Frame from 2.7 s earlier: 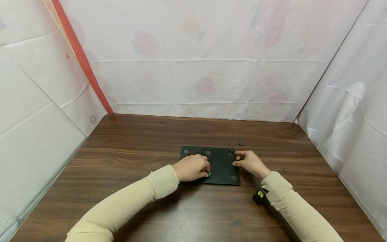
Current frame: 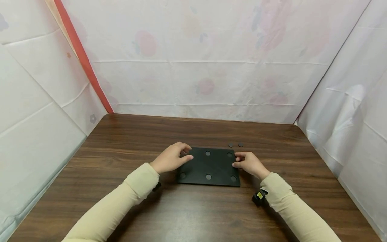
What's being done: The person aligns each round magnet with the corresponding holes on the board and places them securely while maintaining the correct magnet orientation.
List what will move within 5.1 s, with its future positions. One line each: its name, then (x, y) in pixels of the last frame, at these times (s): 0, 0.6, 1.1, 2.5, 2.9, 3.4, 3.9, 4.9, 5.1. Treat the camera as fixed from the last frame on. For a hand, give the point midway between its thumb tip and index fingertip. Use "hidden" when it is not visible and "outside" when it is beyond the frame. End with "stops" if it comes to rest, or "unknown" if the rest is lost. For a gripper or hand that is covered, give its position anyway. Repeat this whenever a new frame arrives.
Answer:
left hand: (187, 154) (174, 152) (175, 157) stops
right hand: (229, 159) (229, 160) (229, 160) (231, 158) (232, 150) (234, 142) (231, 141) (228, 144) (228, 145)

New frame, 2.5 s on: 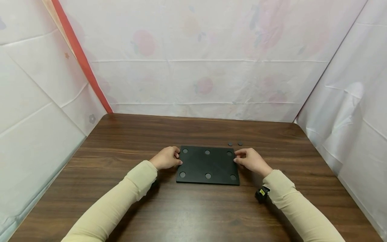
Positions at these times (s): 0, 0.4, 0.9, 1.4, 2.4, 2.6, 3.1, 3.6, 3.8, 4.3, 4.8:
right hand: (230, 157) (231, 149) (233, 140) (230, 140) (227, 143) (227, 144) (226, 144) (226, 145) (226, 145) (230, 146) (232, 148)

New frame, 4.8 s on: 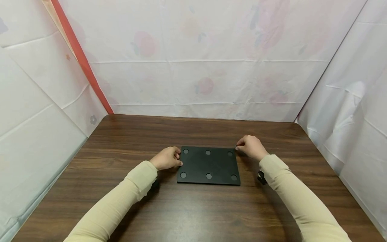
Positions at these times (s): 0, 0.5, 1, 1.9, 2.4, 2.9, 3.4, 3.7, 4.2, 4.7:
round dark gray magnet: (236, 148) (233, 151) (230, 152) stops
right hand: (232, 148) (230, 152) (227, 154) (226, 154) (226, 154) (226, 154) (226, 154) (226, 155) (227, 150) (232, 140)

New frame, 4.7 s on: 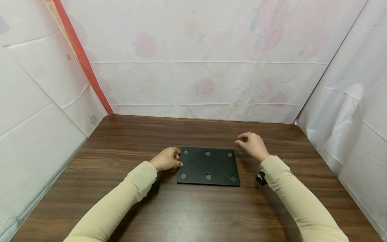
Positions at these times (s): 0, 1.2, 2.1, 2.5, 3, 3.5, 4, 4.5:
round dark gray magnet: hidden (240, 145) (240, 145) (239, 145) (240, 146) (241, 148) (240, 149) (236, 156)
right hand: (232, 141) (238, 142) (236, 145) (237, 145) (237, 145) (238, 147) (236, 150) (232, 157)

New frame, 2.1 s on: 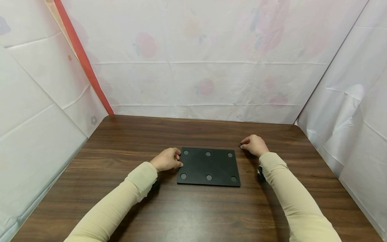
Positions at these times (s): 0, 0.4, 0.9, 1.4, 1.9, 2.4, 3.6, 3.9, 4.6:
round dark gray magnet: (240, 145) (240, 145) (240, 146) (241, 148) (240, 149) (236, 157) (233, 176) stops
right hand: (237, 145) (237, 145) (237, 146) (238, 147) (236, 151) (233, 158) (229, 178) stops

